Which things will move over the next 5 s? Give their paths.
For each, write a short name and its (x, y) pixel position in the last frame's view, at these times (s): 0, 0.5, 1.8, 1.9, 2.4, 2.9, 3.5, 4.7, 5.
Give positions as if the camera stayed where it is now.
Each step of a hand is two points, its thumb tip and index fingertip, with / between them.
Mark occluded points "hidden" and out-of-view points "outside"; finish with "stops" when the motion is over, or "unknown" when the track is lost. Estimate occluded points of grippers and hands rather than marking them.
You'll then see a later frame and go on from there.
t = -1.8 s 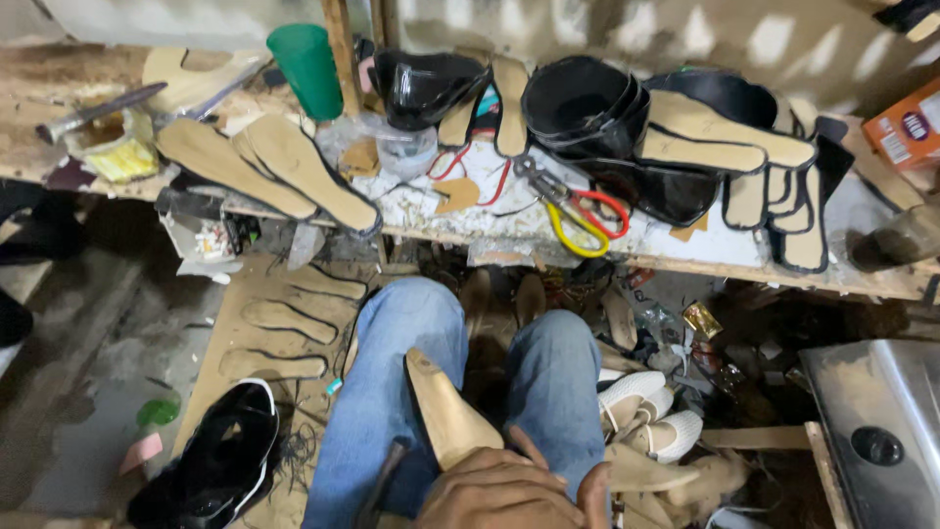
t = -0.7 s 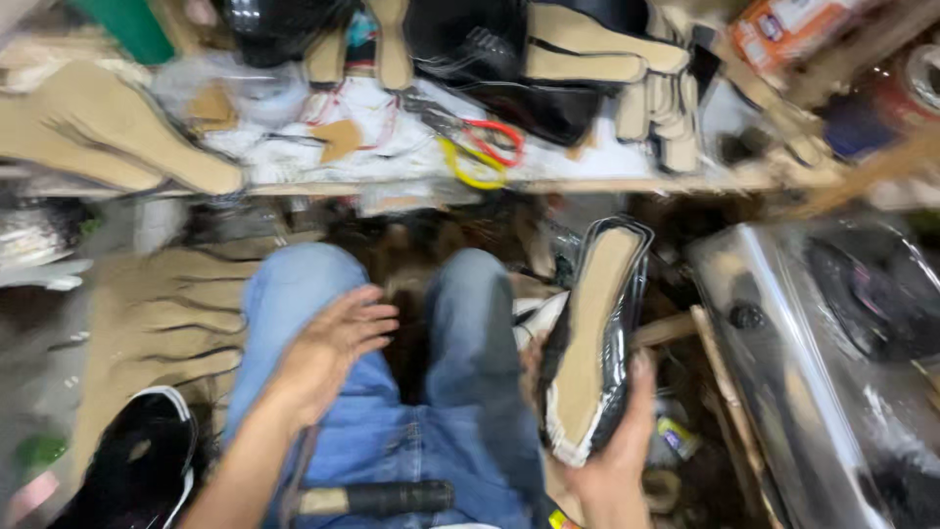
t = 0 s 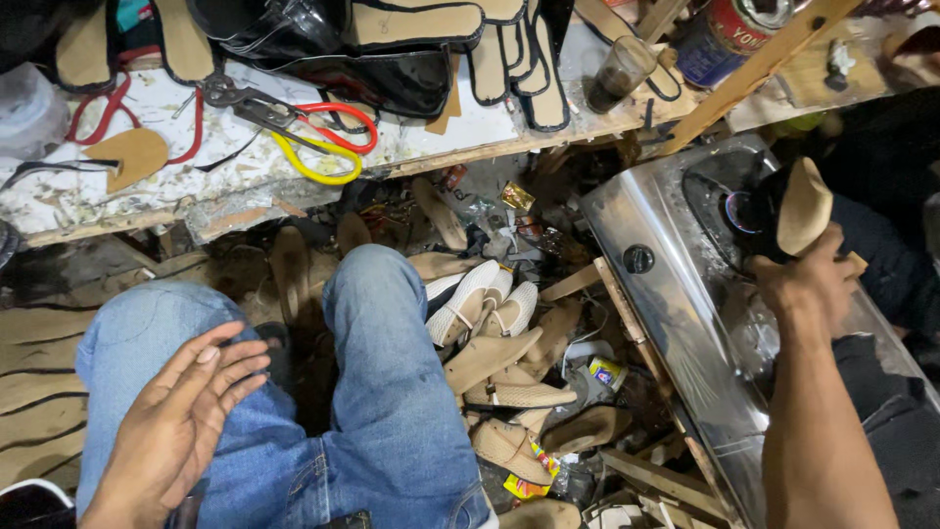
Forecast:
black patent shoe on a wooden last: (790, 217) (425, 327) (302, 445) (276, 444) (222, 455) (266, 411) (222, 406) (130, 377) (136, 379)
left hand: (207, 354)/(240, 333) (327, 374)/(246, 266) (296, 498)/(211, 382) (291, 486)/(201, 370) (219, 439)/(176, 331) (124, 412)/(180, 353) (76, 385)/(118, 383) (46, 354)/outside (79, 351)/outside
right hand: (744, 262)/(828, 224) (502, 329)/(483, 309) (381, 460)/(283, 430) (347, 458)/(254, 412) (258, 380)/(183, 328) (344, 398)/(300, 385) (262, 466)/(273, 380) (184, 392)/(190, 336) (179, 341)/(190, 332)

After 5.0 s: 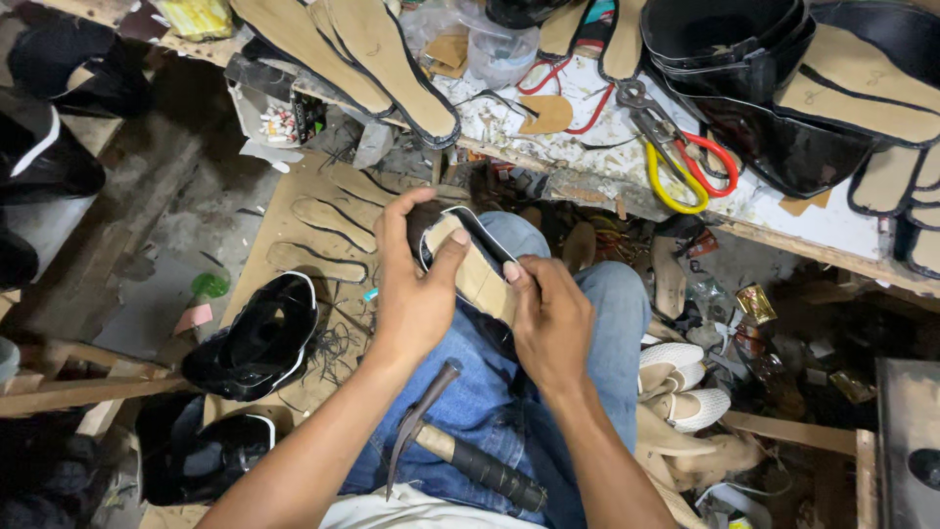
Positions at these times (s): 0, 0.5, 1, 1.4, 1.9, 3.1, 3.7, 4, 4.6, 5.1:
black patent shoe on a wooden last: (473, 276) (472, 297) (468, 281) (484, 282) (494, 298) (467, 269) (481, 272) (473, 260) (465, 251) (474, 258)
dark metal pincers: (652, 119) (653, 120) (710, 118) (528, 332) (543, 320) (659, 128) stops
left hand: (458, 237)/(426, 198) (446, 263)/(405, 221) (459, 218)/(401, 203) (513, 265)/(462, 229) (526, 291)/(484, 256) (419, 234)/(396, 201) (448, 238)/(427, 199) (444, 320)/(433, 216) (441, 287)/(434, 269) (452, 273)/(450, 194)
right hand: (510, 268)/(517, 266) (656, 151)/(685, 117) (673, 140)/(706, 137) (519, 365)/(529, 359) (536, 361)/(556, 360) (548, 264)/(542, 227) (461, 331)/(477, 299) (470, 310)/(477, 260) (463, 286)/(468, 272) (461, 289)/(477, 229)

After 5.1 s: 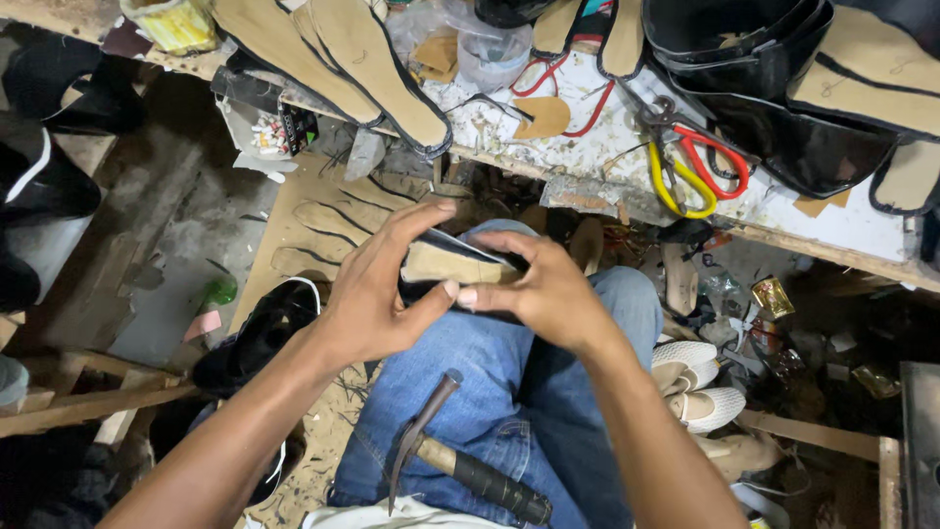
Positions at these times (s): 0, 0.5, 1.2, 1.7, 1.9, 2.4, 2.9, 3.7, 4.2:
black patent shoe on a wooden last: (470, 269) (477, 269) (459, 271) (447, 310) (457, 307) (471, 303) (464, 306) (473, 299) (453, 304)
left hand: (447, 287)/(441, 207) (443, 254)/(428, 188) (432, 250)/(385, 192) (431, 258)/(402, 212) (459, 265)/(411, 203) (473, 261)/(417, 200) (469, 266)/(412, 198) (502, 283)/(438, 194) (451, 255)/(404, 197)
right hand: (458, 301)/(474, 236) (486, 310)/(493, 249) (495, 330)/(516, 249) (453, 340)/(496, 257) (461, 313)/(494, 253) (495, 314)/(504, 275) (469, 336)/(496, 268) (434, 378)/(497, 280) (494, 320)/(492, 278)

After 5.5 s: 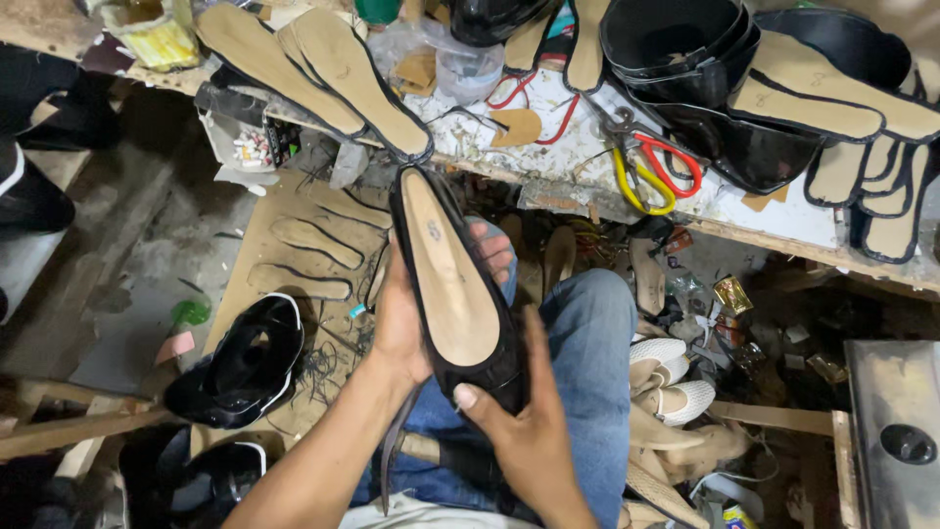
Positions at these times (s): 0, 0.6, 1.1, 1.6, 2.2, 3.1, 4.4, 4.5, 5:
black patent shoe on a wooden last: (455, 291) (486, 284) (563, 309) (537, 359) outside outside (526, 324) (530, 329) (539, 330)
left hand: (391, 225)/(483, 226) (435, 259)/(484, 258) (547, 337)/(528, 270) (533, 312)/(511, 229) (437, 246)/(464, 236) (440, 255)/(466, 245) (463, 284)/(479, 258) (466, 289)/(480, 263) (471, 294)/(482, 268)
right hand: (460, 392)/(530, 314) (529, 378)/(517, 333) (556, 366)/(578, 318) (587, 376)/(501, 357) outside outside (473, 330)/(512, 277) (466, 330)/(514, 265) (470, 316)/(517, 255)

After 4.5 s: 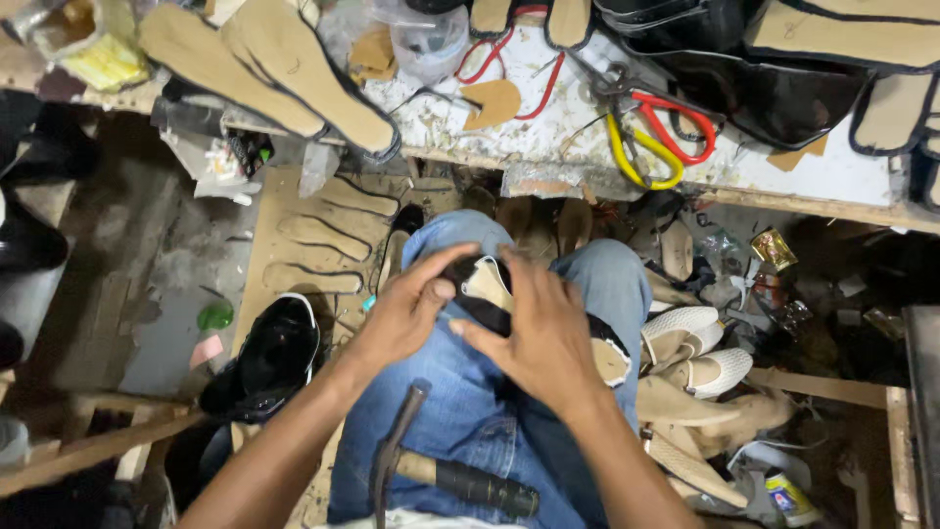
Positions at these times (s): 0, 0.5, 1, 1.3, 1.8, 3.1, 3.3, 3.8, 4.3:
left hand: (455, 283)/(471, 251) (461, 288)/(474, 256) (457, 274)/(471, 249) (459, 276)/(472, 253) (458, 284)/(470, 246) (467, 291)/(460, 247) (464, 291)/(462, 248) (477, 295)/(463, 244) (457, 287)/(469, 253)
right hand: (458, 327)/(505, 252) (462, 311)/(508, 240) (474, 330)/(509, 275) (473, 328)/(504, 266) (469, 325)/(476, 272) (470, 315)/(511, 223) stops

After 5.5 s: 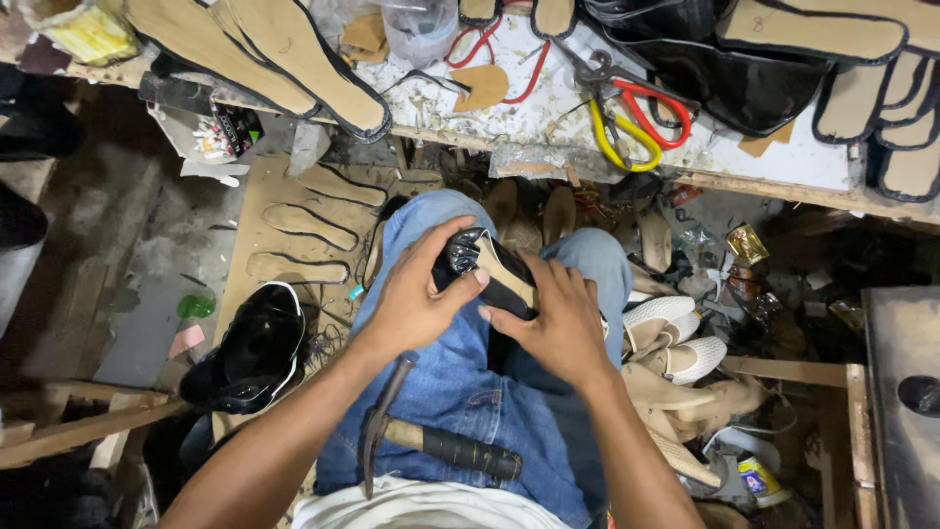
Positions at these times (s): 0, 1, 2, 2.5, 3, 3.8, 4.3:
black patent shoe on a wooden last: (507, 282) (452, 414) (425, 420) (426, 426) (426, 422) (426, 425) (434, 432)
left hand: (479, 277)/(467, 222) (470, 249)/(492, 298) (422, 255)/(442, 279) (431, 259)/(450, 284) (434, 266)/(451, 290) (434, 265)/(456, 286) (452, 267)/(463, 288)
right hand: (483, 316)/(520, 249) (511, 351)/(516, 322) (488, 357)/(451, 316) (475, 343)/(442, 294) (473, 351)/(438, 303) (456, 354)/(451, 298) (482, 328)/(473, 311)

